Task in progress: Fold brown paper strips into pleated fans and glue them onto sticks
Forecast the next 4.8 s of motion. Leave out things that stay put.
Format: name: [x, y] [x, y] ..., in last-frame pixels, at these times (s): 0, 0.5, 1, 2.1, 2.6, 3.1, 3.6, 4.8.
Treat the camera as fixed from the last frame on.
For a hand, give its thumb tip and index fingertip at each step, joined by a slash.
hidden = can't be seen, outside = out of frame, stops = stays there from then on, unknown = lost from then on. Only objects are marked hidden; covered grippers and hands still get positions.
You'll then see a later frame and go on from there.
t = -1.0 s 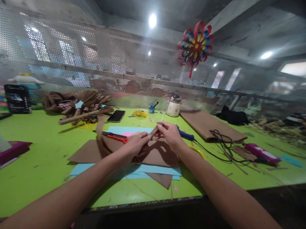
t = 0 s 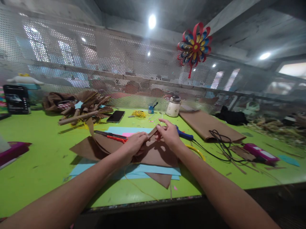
pleated brown paper strip with yellow string: [153, 133] [152, 133] [153, 133] [153, 132] [150, 129] [145, 126] [145, 127] [146, 129]
left hand: [150, 138]/[149, 141] [150, 138]/[148, 141] [150, 136]/[147, 141] [152, 138]/[152, 140] [149, 135]/[149, 136] [147, 133]/[147, 133] [149, 133]/[148, 131] [151, 135]/[150, 134]
right hand: [156, 125]/[158, 120] [159, 125]/[158, 122] [160, 124]/[157, 122] [156, 125]/[158, 125] [163, 122]/[163, 121] [156, 125]/[157, 130] [151, 131]/[150, 133] [154, 129]/[155, 135]

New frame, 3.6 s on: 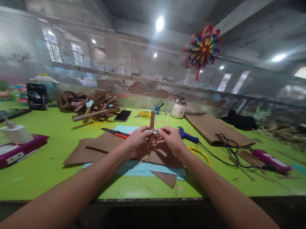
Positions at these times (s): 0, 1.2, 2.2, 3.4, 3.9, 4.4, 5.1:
left hand: [156, 132]/[155, 131] [158, 135]/[156, 134] [153, 129]/[153, 129] [152, 129]/[153, 129] [156, 133]/[155, 134] [156, 135]/[157, 133] [149, 124]/[151, 124]
right hand: [158, 130]/[157, 133] [161, 129]/[161, 134] [152, 137]/[152, 142] [153, 139]/[157, 147] [160, 129]/[161, 134] [161, 130]/[161, 134] [151, 139]/[152, 145]

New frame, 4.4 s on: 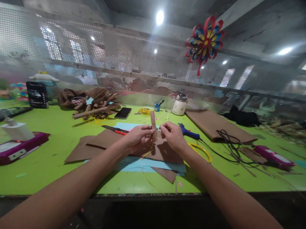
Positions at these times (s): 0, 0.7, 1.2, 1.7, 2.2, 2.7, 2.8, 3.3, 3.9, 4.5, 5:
pleated brown paper strip with yellow string: [154, 126] [148, 122] [149, 121] [151, 122] [152, 122] [151, 121] [151, 121] [149, 121] [148, 122] [150, 125] [152, 125]
blue hot glue gun: [188, 132] [188, 132] [188, 132] [188, 132] [188, 132] [188, 132] [188, 132] [187, 131] [191, 120] [173, 126] [173, 126]
left hand: [156, 132]/[157, 130] [149, 121]/[151, 120] [151, 123]/[153, 123] [152, 124]/[154, 126] [153, 126]/[155, 128] [151, 126]/[152, 126] [151, 126]/[153, 126] [149, 125]/[150, 125] [147, 124]/[148, 125] [150, 128]/[151, 129] [151, 129]/[153, 131]
right hand: [161, 127]/[161, 131] [151, 135]/[151, 142] [153, 133]/[152, 139] [154, 135]/[153, 141] [156, 134]/[156, 140] [167, 121]/[167, 127] [170, 119]/[170, 120] [189, 130]/[188, 130] [192, 126]/[188, 123] [178, 131]/[174, 137] [177, 130]/[176, 137]

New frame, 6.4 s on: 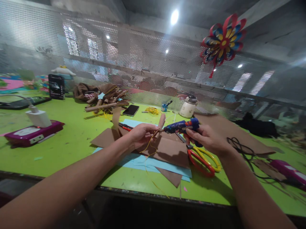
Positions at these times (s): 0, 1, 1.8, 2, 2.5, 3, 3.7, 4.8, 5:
blue hot glue gun: [184, 127] [184, 127] [184, 129] [185, 129] [183, 128] [196, 118] [189, 133] [193, 136] [193, 136]
right hand: [188, 132]/[188, 141] [187, 131]/[188, 141] [188, 134]/[185, 143] [190, 133]/[187, 142] [187, 133]/[185, 143] [198, 121]/[193, 127] [193, 135]/[190, 128] [165, 138]/[165, 124] [165, 138]/[163, 125]

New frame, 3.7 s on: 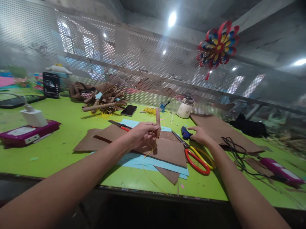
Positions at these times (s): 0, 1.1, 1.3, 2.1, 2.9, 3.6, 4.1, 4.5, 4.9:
left hand: [160, 128]/[160, 130] [160, 125]/[162, 128] [160, 126]/[161, 129] [159, 124]/[160, 127] [162, 128]/[164, 131] [165, 133]/[165, 137] [162, 129]/[163, 132] [161, 127]/[162, 131] [152, 122]/[155, 125]
right hand: [189, 135]/[187, 129] [163, 138]/[163, 124] [163, 137]/[162, 126] [161, 138]/[161, 127] [165, 133]/[163, 125] [165, 134]/[163, 125] [163, 135]/[162, 126] [166, 131]/[164, 127] [171, 129]/[168, 127]

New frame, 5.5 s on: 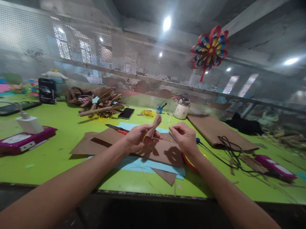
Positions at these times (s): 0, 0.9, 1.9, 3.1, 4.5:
pleated brown paper strip with yellow string: [154, 127] [150, 121] [143, 132] [170, 127] [168, 135]
left hand: [153, 126]/[157, 131] [150, 118]/[154, 122] [140, 111]/[144, 119] [133, 102]/[129, 107] [167, 144]/[169, 145]
right hand: [171, 128]/[170, 131] [154, 145]/[157, 155] [156, 151]/[148, 150] [193, 119]/[189, 120] [191, 124]/[190, 131]

